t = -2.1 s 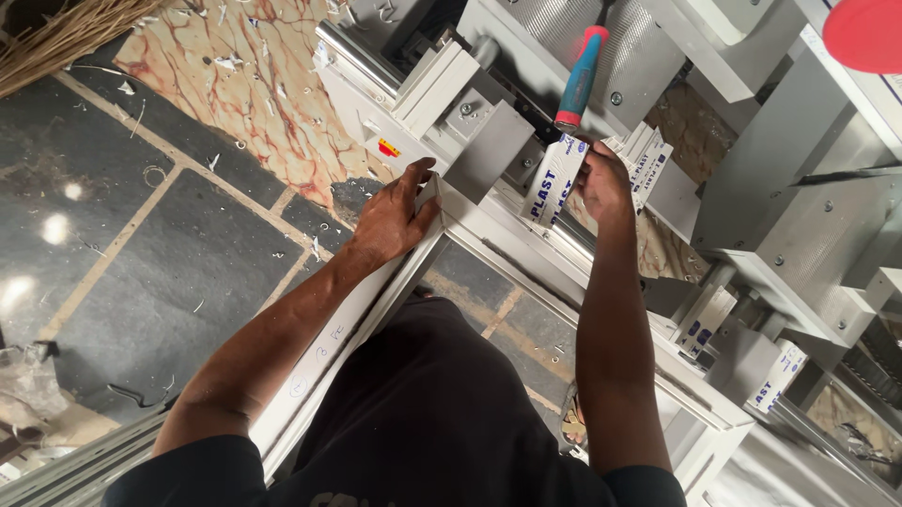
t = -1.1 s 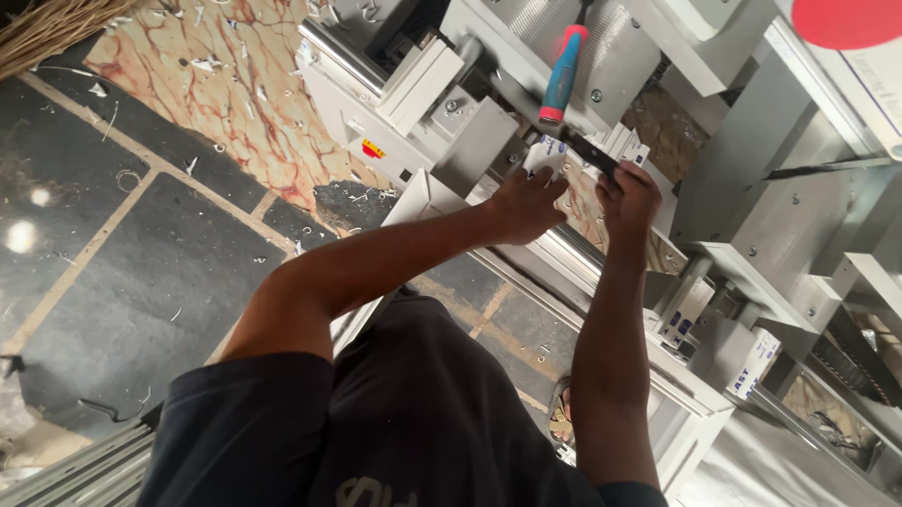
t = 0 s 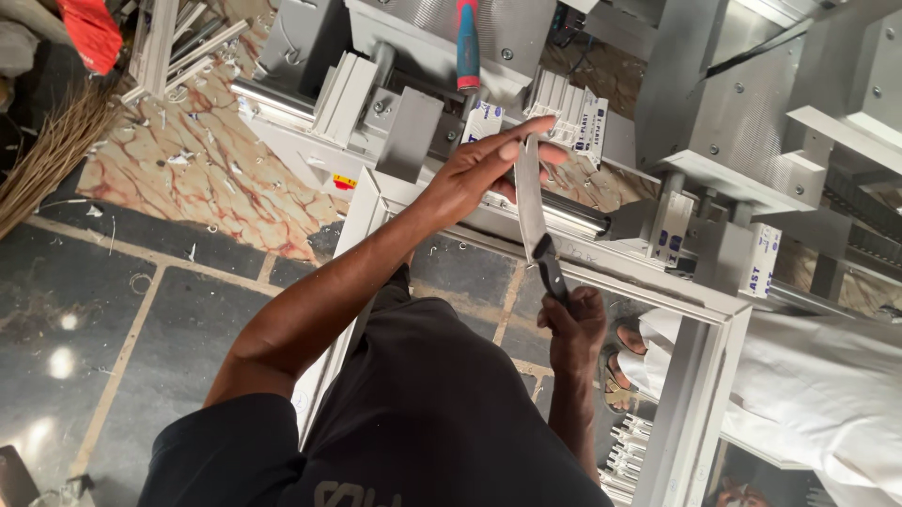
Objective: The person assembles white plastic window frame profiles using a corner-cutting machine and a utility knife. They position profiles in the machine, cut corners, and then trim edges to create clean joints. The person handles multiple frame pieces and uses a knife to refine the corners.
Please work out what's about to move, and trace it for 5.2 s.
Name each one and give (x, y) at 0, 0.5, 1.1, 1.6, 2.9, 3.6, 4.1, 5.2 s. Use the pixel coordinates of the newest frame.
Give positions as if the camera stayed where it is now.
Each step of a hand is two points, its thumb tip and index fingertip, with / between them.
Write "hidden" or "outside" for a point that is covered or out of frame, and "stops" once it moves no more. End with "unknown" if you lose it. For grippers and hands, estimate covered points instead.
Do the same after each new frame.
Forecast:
black-handled knife with notched steel blade: (540, 244) (536, 267) (517, 266) (522, 265) (517, 269) (531, 282) (528, 285) (524, 288)
left hand: (514, 148)/(547, 121) (510, 174)/(547, 144) (534, 197)/(565, 163) (525, 178)/(561, 148) (469, 169)/(495, 153) (474, 204)/(503, 189) (472, 205)/(500, 208) (500, 269)/(505, 215)
right hand: (551, 300)/(570, 294) (538, 324)/(567, 312) (500, 314)/(523, 266) (501, 324)/(525, 264) (502, 324)/(523, 268) (525, 333)/(526, 288) (519, 337)/(522, 289) (514, 338)/(518, 289)

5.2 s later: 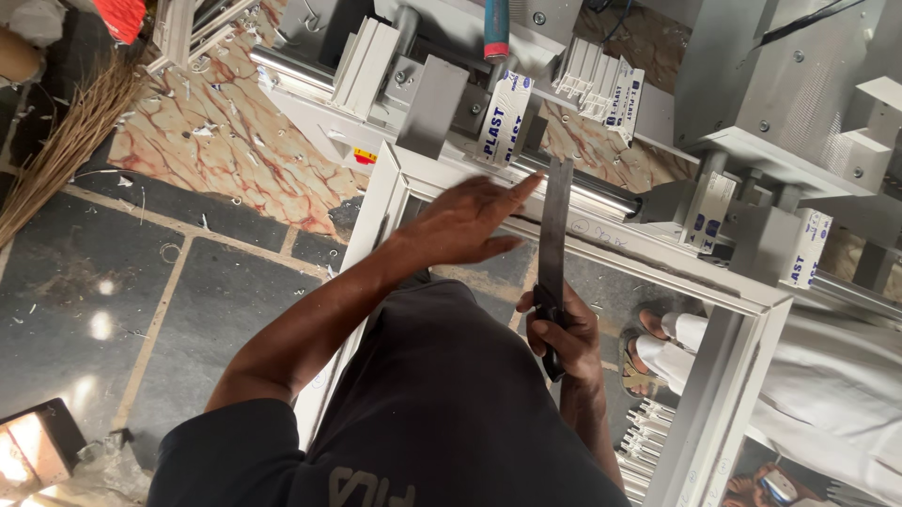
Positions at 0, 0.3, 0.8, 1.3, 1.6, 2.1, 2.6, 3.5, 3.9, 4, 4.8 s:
black-handled knife with notched steel blade: (550, 270) (557, 272) (482, 258) (468, 256) (470, 253) (474, 259) (477, 259) (484, 263) stops
white plastic window frame: (581, 237) (581, 237) (581, 235) (571, 232) (560, 229) (541, 215) (525, 205) (505, 199) (499, 191) stops
left hand: (526, 251)/(533, 194) (486, 257)/(495, 221) (415, 222)/(366, 154) (423, 218)/(376, 157) (433, 228)/(390, 169) (440, 235)/(399, 168) (442, 236)/(392, 170) (438, 244)/(389, 171) stops
right hand: (537, 322)/(543, 272) (542, 310)/(552, 268) (495, 287)/(484, 254) (481, 285)/(464, 241) (493, 285)/(467, 238) (490, 294)/(470, 250) (481, 292)/(473, 249) (496, 297)/(476, 248) (501, 297)/(480, 248) stops

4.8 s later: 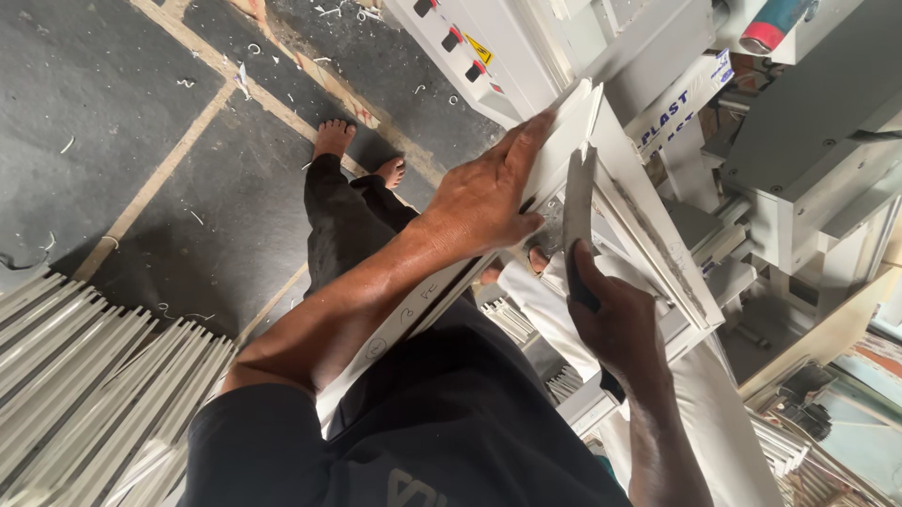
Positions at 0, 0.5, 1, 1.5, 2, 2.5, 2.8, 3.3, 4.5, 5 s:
black-handled knife with notched steel blade: (576, 256) (578, 257) (576, 249) (583, 230) (588, 227) (607, 205) (880, 195) (585, 264) (567, 248) (568, 250)
white plastic window frame: (654, 214) (656, 209) (655, 206) (657, 216) (658, 214) (657, 202) (649, 230) (654, 235) (649, 227) (648, 224)
left hand: (535, 224)/(542, 110) (542, 224)/(546, 107) (540, 226)/(544, 111) (537, 221)/(546, 106) (540, 223)/(547, 108) (542, 222)/(550, 109) (542, 223)/(554, 113) (584, 107)/(582, 68) (576, 64)/(580, 57) (577, 105)/(581, 52)
right hand: (570, 300)/(575, 243) (583, 302)/(582, 245) (579, 286)/(583, 230) (579, 279)/(591, 216) (594, 275)/(597, 211) (604, 230)/(607, 174) (789, 226)/(856, 151) (555, 302)/(594, 248) (544, 276)/(580, 228) (546, 280)/(577, 225)

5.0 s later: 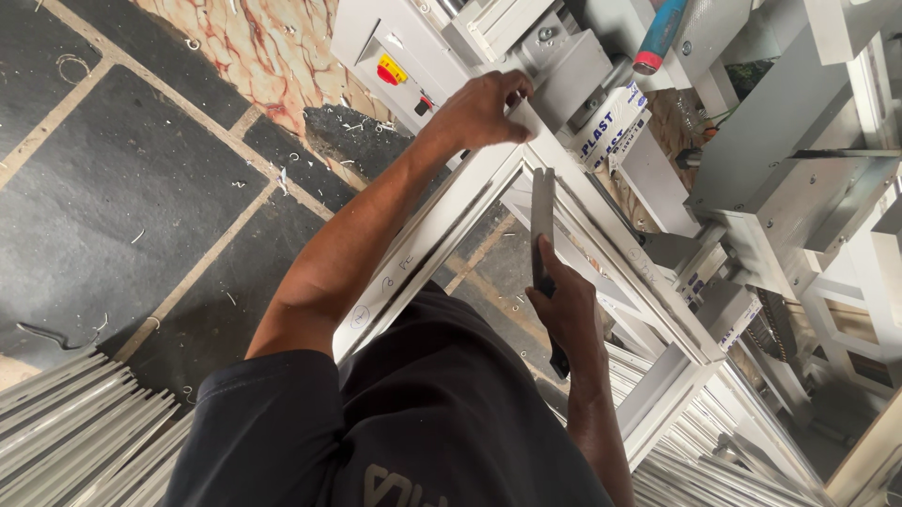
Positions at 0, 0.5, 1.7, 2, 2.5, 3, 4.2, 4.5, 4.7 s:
black-handled knife with notched steel blade: (541, 259) (540, 258) (593, 394) (615, 397) (618, 388) (621, 384) (636, 392) (646, 386) (648, 385)
white plastic window frame: (617, 239) (619, 239) (599, 253) (599, 253) (570, 250) stops
left hand: (526, 134)/(523, 98) (520, 149)/(526, 91) (596, 268)/(594, 255) (625, 338)/(665, 325) (610, 350)/(672, 335) (620, 350)/(670, 335) (622, 344)/(666, 337) (622, 349)/(668, 338) (621, 352)/(669, 339)
right hand: (527, 292)/(545, 234) (525, 292)/(544, 234) (568, 392)/(611, 379) (591, 403)/(632, 390) (599, 394)/(633, 380) (600, 401)/(628, 377) (617, 401)/(645, 383) (616, 394)/(649, 384) (620, 398)/(654, 381)

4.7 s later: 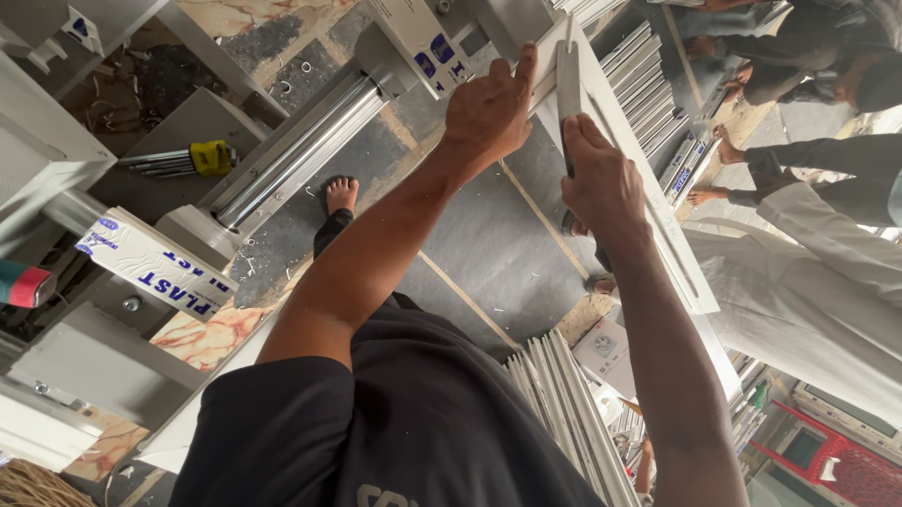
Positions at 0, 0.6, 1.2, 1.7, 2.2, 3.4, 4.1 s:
black-handled knife with notched steel blade: (569, 130) (569, 133) (574, 131) (572, 129) (573, 120) (499, 310) (531, 262)
white plastic window frame: (355, 239) (356, 239) (355, 231) (359, 222) (362, 220) (396, 209) (351, 213)
left hand: (523, 122)/(525, 44) (518, 103)/(528, 40) (520, 106)/(528, 41) (517, 107)/(528, 40) (517, 105)/(530, 42) (547, 118)/(572, 53) (402, 185)/(413, 123)
right hand: (569, 179)/(567, 118) (577, 166)/(569, 136) (579, 168)/(565, 112) (583, 162)/(559, 110) (586, 147)/(566, 106) (482, 328)/(499, 284) (520, 273)/(524, 240)

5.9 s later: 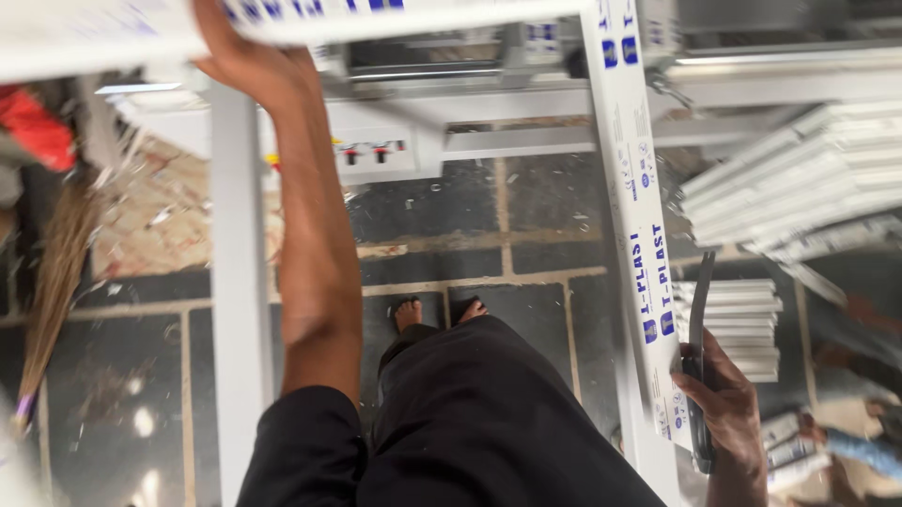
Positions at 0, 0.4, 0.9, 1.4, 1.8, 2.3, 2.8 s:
black-handled knife with notched steel blade: (695, 359) (678, 402) (642, 362) (582, 207) (577, 200) (574, 188) (591, 199)
white plastic window frame: (289, 17) (389, 87) (400, 106) (376, 133) (382, 152) (388, 164) (397, 170)
left hand: (243, 12)/(243, 5) (359, 65)/(364, 57) (483, 167)/(488, 161) (561, 156)/(586, 105) (574, 169)/(594, 115) (585, 169)/(604, 112) (592, 158)/(618, 108)
right hand: (677, 377)/(695, 331) (662, 392)/(695, 360) (622, 350)/(649, 317) (563, 239)/(580, 203) (560, 231)/(572, 196) (561, 215)/(574, 179) (582, 229)/(592, 191)

